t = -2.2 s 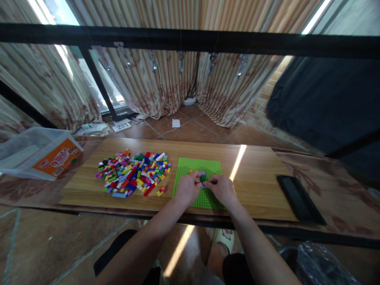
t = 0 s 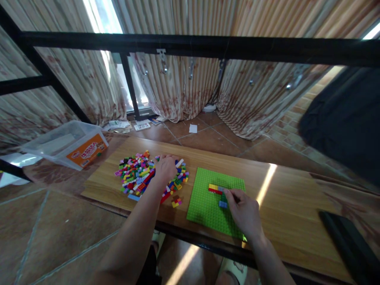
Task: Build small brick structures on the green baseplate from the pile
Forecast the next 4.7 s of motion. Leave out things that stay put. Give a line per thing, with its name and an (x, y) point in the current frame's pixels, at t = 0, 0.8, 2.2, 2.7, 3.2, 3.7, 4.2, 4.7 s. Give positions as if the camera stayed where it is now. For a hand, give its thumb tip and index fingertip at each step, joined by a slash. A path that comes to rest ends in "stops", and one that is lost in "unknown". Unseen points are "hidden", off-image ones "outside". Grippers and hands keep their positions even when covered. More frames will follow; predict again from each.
dark blue brick: hidden hidden (220, 193) (219, 193) (213, 191) (209, 196) stops
left hand: (172, 166)/(179, 161) (174, 168)/(178, 164) (220, 187)/(218, 199) (211, 187)/(211, 195) (205, 186)/(208, 190) (206, 190)/(210, 192) (208, 192)/(210, 189) (211, 189)/(210, 188)
right hand: (225, 190)/(224, 196) (228, 190)/(227, 197) (223, 197)/(219, 191) (223, 196)/(218, 192) (214, 195)/(215, 194) (207, 200)/(212, 203) (212, 198)/(215, 200) (232, 190)/(228, 191)

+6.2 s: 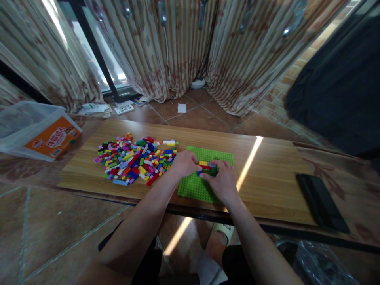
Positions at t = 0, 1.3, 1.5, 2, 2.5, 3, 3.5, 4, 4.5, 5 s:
light blue brick: (212, 178) (212, 178) (212, 178) (211, 177) (212, 176) (214, 174) (231, 168) (222, 168) (209, 169) (211, 167)
left hand: (200, 169)/(197, 166) (198, 167)/(199, 162) (198, 174)/(203, 160) (200, 171)/(203, 160) (199, 171)/(203, 162) stops
right hand: (202, 173)/(210, 164) (219, 166)/(221, 160) (224, 164)/(225, 161) (213, 176)/(212, 168) (211, 178)/(207, 176) (213, 176)/(209, 175) (228, 169)/(227, 167) (223, 171)/(220, 168) (211, 172)/(205, 168) (213, 170)/(209, 166)

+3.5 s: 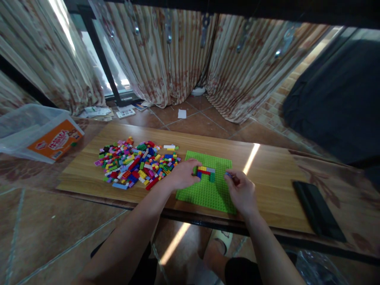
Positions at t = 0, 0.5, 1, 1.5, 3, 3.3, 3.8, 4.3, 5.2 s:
light blue brick: (229, 174) (221, 174) (208, 174) stops
left hand: (199, 179)/(203, 169) (197, 180)/(203, 168) (198, 180)/(203, 169) (199, 181)/(203, 169) (201, 179)/(203, 166) (201, 179)/(204, 166) (201, 179)/(205, 169) (193, 174)/(202, 166) (202, 176)/(209, 175)
right hand: (227, 176)/(226, 173) (222, 177)/(219, 174) (210, 178)/(205, 174) (212, 175)/(208, 172) (208, 176)/(211, 175) (207, 177)/(211, 177) (210, 177)/(211, 175) (220, 172)/(220, 171) (212, 171)/(215, 172)

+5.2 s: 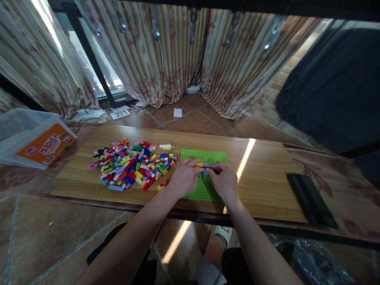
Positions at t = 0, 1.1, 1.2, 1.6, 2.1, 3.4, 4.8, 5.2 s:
yellow brick: hidden hidden hidden hidden hidden (162, 171) (161, 171) (183, 160)
left hand: (199, 173)/(205, 173) (174, 156)/(179, 151) (167, 154)/(172, 149) (152, 150)/(157, 148) (141, 150)/(148, 148) (158, 156)/(165, 155) (136, 152)/(141, 155) (174, 164)/(181, 155)
right hand: (208, 168)/(211, 169) (218, 161)/(216, 161) (217, 160)/(214, 160) (175, 180)/(174, 177) (167, 181)/(166, 181) (172, 179)/(168, 178) (164, 173)/(164, 173) (184, 166)/(184, 166)

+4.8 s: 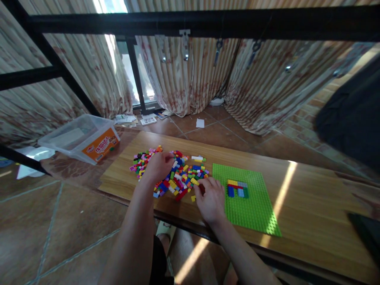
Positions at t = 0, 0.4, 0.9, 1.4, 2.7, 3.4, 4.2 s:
yellow brick: (195, 182) (223, 176) (242, 186) (238, 190) (235, 191) stops
left hand: (173, 160)/(176, 163) (213, 178)/(219, 169) (242, 193)/(243, 186) (235, 195)/(239, 185) (233, 197)/(231, 175) (232, 193)/(231, 177) (223, 185)/(229, 175)
right hand: (197, 185)/(196, 185) (225, 182)/(221, 182) (247, 189)/(239, 192) (258, 189)/(251, 189) (241, 186)/(247, 179) (237, 187)/(244, 177) (271, 182)/(262, 179)

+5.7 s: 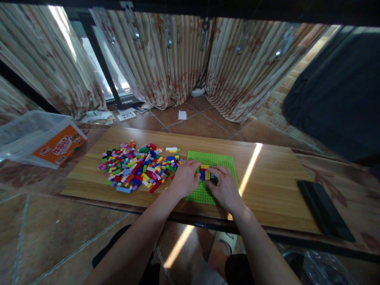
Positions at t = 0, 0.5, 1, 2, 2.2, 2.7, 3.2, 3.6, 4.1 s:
left hand: (199, 174)/(202, 167) (203, 174)/(203, 167) (204, 174)/(204, 168) (206, 174)/(201, 162) (205, 174)/(201, 162) (205, 175)/(202, 163) (204, 176)/(204, 163) (207, 179)/(210, 162) (200, 171)/(203, 154)
right hand: (208, 179)/(205, 171) (209, 179)/(205, 170) (209, 179)/(204, 171) (208, 168)/(214, 164) (207, 169)/(214, 164) (208, 169)/(212, 164) (226, 162)/(222, 161) stops

